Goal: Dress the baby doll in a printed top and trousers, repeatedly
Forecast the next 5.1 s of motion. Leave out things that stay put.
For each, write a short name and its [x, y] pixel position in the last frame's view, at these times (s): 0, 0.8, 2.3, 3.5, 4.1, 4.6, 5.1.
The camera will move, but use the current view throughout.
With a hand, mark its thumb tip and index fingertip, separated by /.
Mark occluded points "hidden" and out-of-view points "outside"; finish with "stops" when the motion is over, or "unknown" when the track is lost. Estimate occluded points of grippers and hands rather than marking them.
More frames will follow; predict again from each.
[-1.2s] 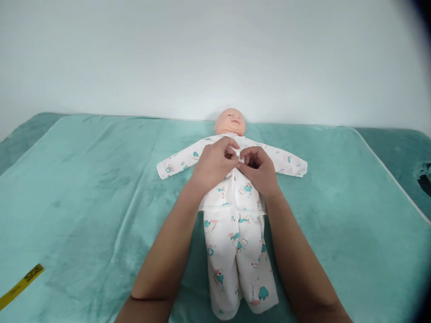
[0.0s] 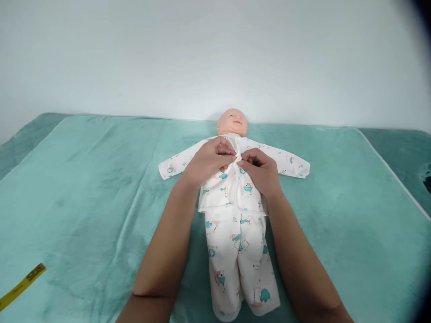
left hand: [237, 160]/[235, 154] [239, 156]/[234, 161] [240, 180]/[240, 183] [250, 181]/[246, 183] [239, 179]/[243, 181] [243, 181]/[246, 178] [241, 183]/[241, 178]
right hand: [241, 163]/[243, 161] [240, 162]/[243, 160] [249, 179]/[251, 188] [241, 185]/[248, 180] [241, 184]/[248, 178] [246, 180]/[248, 177] [249, 173]/[249, 174]

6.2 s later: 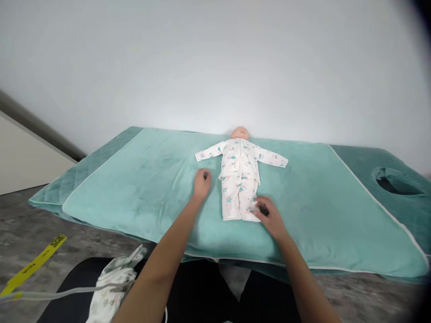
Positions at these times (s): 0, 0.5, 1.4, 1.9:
left hand: [208, 174]/[211, 172] [199, 159]/[199, 158] [220, 181]/[221, 175] [215, 180]/[217, 183]
right hand: [253, 212]/[255, 205] [254, 215]/[254, 214] [281, 163]/[282, 166] [262, 184]/[262, 186]

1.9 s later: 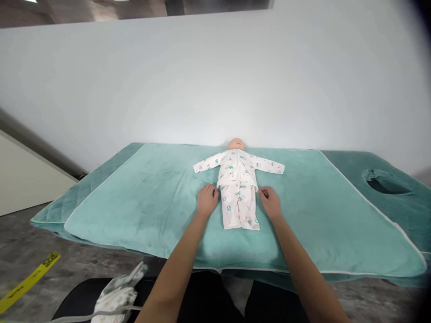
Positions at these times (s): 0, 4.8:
left hand: [215, 190]/[217, 193] [184, 284]/[184, 271]
right hand: [260, 191]/[260, 193] [270, 214]/[267, 222]

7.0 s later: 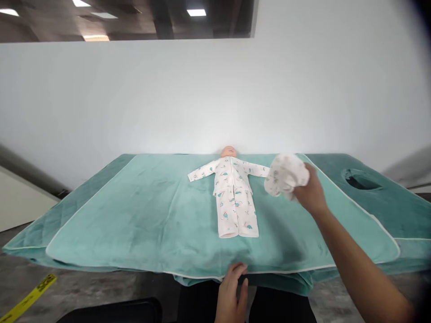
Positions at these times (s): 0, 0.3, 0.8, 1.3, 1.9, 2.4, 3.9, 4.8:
left hand: [244, 280]/[248, 268] [246, 283]/[254, 277] [216, 214]/[221, 209] [226, 161]/[230, 159] [227, 162]/[233, 158] [227, 166]/[234, 165] [227, 177]/[234, 174] [227, 177]/[234, 176]

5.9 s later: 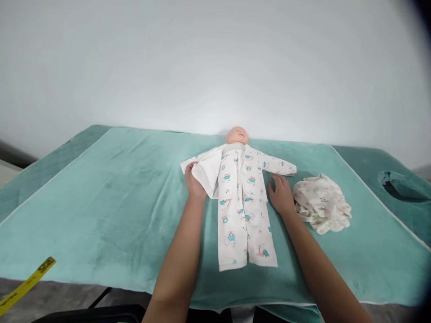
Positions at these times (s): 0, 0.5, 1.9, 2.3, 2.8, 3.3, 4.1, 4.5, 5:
baby doll: [237, 137] [237, 137] [233, 137] [234, 138] [246, 136] [240, 140] [245, 140] [242, 141] [241, 144]
white top with teal print: [238, 169] [247, 166] [224, 165] [221, 168] [215, 176] [211, 178] [270, 175] stops
left hand: [197, 165]/[196, 165] [220, 155]/[219, 148] [206, 152]/[205, 153] [204, 153]/[204, 155] [197, 158]/[198, 159] [202, 165]/[201, 158] [253, 159]/[250, 153] [254, 163]/[251, 151] [260, 161]/[260, 159]
right hand: [271, 185]/[269, 177] [270, 182]/[268, 179] [212, 157]/[212, 156] [211, 159]/[209, 157] [223, 150]/[222, 148] [214, 159]/[212, 153] [284, 167]/[288, 171] [297, 163]/[293, 169] [293, 163]/[291, 169]

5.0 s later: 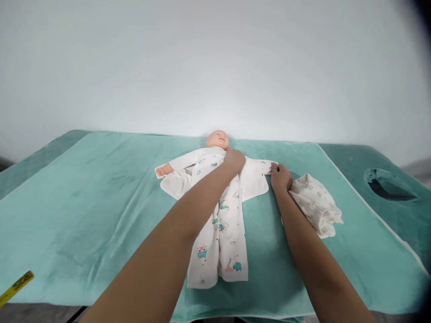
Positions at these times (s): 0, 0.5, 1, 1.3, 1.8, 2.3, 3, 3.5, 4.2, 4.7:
baby doll: [217, 146] [197, 140] [193, 141] [194, 147] [188, 160] stops
white top with teal print: [253, 178] [245, 178] [240, 178] [241, 180] [242, 185] stops
white trousers with teal print: [221, 224] [221, 224] [221, 224] [221, 224] [221, 224] [204, 220] [203, 227] [202, 240] [211, 239] [211, 246]
left hand: [238, 163]/[241, 161] [221, 158]/[223, 151] [217, 155]/[217, 150] [224, 158]/[221, 151] [198, 168]/[198, 163] [182, 178]/[183, 171] [182, 181]/[176, 186] [183, 212]/[183, 190] [191, 218]/[187, 205] [192, 242]/[189, 219]
right hand: [274, 164]/[274, 170] [282, 163]/[277, 169] [284, 164]/[280, 169] [280, 162]/[278, 170] [269, 166]/[271, 165] [216, 166]/[219, 164] [217, 171]/[224, 173] [219, 207]/[220, 194] [220, 213]/[223, 201] [218, 240]/[223, 219]

